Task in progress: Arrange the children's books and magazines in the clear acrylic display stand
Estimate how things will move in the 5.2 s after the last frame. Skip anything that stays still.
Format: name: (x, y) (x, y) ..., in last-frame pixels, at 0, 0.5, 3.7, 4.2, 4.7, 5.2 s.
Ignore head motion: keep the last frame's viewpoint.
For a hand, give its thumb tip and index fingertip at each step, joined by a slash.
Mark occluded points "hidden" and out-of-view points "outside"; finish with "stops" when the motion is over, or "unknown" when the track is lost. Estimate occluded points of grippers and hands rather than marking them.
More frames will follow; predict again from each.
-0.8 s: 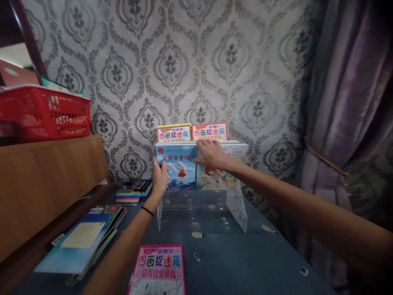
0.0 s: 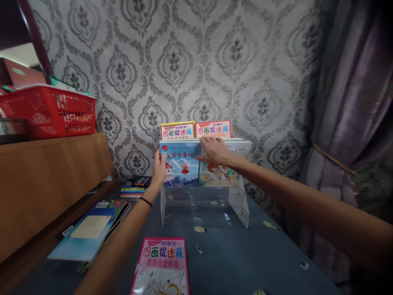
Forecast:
blue carp picture book: (90, 229) (90, 229) (90, 229) (93, 232) (106, 254) (115, 226)
left hand: (162, 153)/(161, 146) (163, 180)/(160, 170) (92, 245)/(97, 239) (85, 260)/(92, 255) (102, 286)/(102, 291) (90, 233)/(89, 225)
right hand: (196, 155)/(197, 144) (213, 176)/(205, 164) unknown

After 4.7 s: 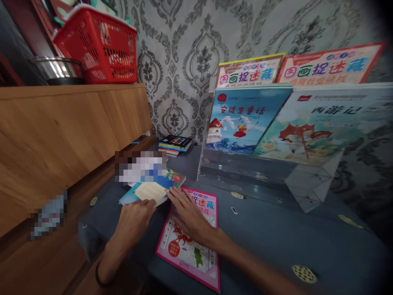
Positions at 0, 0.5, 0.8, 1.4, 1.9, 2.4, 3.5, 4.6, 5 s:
blue carp picture book: (154, 188) (161, 171) (181, 168) (191, 218) (192, 230) (192, 230) (190, 231) (191, 229) (190, 224)
left hand: (152, 208)/(152, 210) (144, 171)/(142, 165) (145, 168)/(147, 168) (175, 192)/(172, 195) (178, 199)/(173, 201) (179, 197)/(173, 201) (188, 200)/(184, 184) (188, 231)/(196, 215) (182, 201)/(188, 197)
right hand: (174, 215)/(165, 195) (175, 180)/(173, 182) (190, 168)/(186, 170) (207, 201)/(205, 196) (162, 207)/(168, 190) (192, 204)/(198, 190) (199, 208)/(201, 194) (195, 231)/(192, 212) (171, 255)/(162, 236)

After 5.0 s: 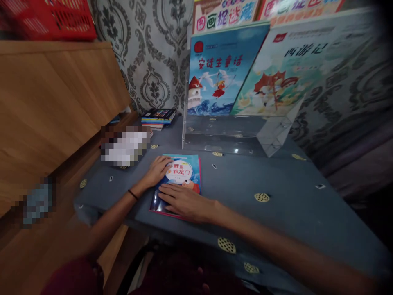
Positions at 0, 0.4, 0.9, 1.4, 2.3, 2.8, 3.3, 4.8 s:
blue carp picture book: (178, 183) (178, 181) (177, 185) (178, 186) (180, 184) (180, 184) (177, 144) (184, 189)
left hand: (170, 167)/(175, 163) (169, 166)/(174, 162) (169, 165)/(174, 161) (186, 164)/(191, 157) (170, 178)/(169, 166) (166, 169)/(164, 165) (162, 155)/(168, 144) (174, 173)/(178, 165)
right hand: (164, 209)/(155, 197) (158, 226)/(148, 209) (190, 214)/(178, 201) (193, 213)/(181, 205) (200, 195)/(192, 191) (199, 196)/(192, 189) (217, 175)/(197, 175) (186, 183)/(187, 168)

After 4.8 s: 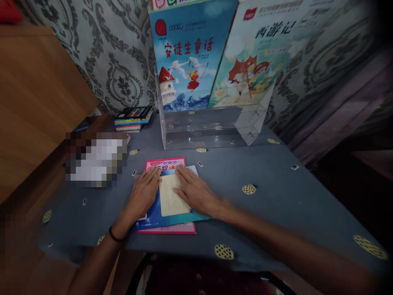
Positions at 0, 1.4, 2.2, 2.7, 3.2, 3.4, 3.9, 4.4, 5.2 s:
blue carp picture book: (172, 197) (177, 176) (174, 179) (164, 174) (142, 168) (136, 164) (144, 170) (162, 187) (163, 187)
right hand: (173, 189)/(172, 171) (197, 184)/(190, 174) (198, 195)/(194, 185) (183, 179)/(181, 176) (169, 167)/(171, 165) (159, 172)/(169, 172) (166, 156)/(165, 165) (172, 170)/(178, 181) (171, 179)/(173, 178)

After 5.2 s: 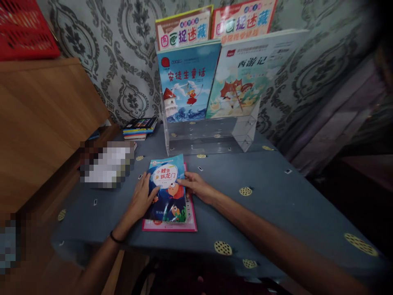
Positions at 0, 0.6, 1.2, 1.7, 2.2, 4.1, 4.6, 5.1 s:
blue carp picture book: (166, 188) (164, 187) (158, 189) (160, 191) (164, 193) hidden (192, 173) (179, 161)
left hand: (158, 187)/(151, 173) (161, 184)/(154, 173) (163, 185)/(169, 178) (160, 185)/(165, 182) (148, 184)/(145, 172) unknown
right hand: (174, 180)/(175, 180) (177, 172)/(170, 178) (157, 176)/(162, 167) (161, 175)/(163, 173) unknown

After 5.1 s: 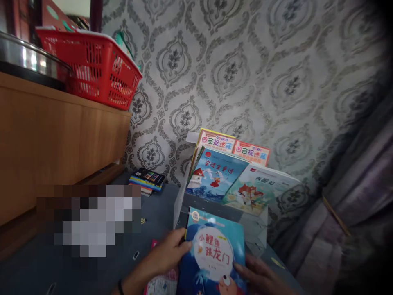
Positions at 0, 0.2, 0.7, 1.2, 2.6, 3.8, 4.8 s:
blue carp picture book: (212, 261) (214, 235) (261, 95) (243, 119) (226, 141) (223, 145) (220, 143)
left hand: (193, 243)/(194, 249) (195, 215)/(191, 224) (233, 86)/(227, 89) unknown

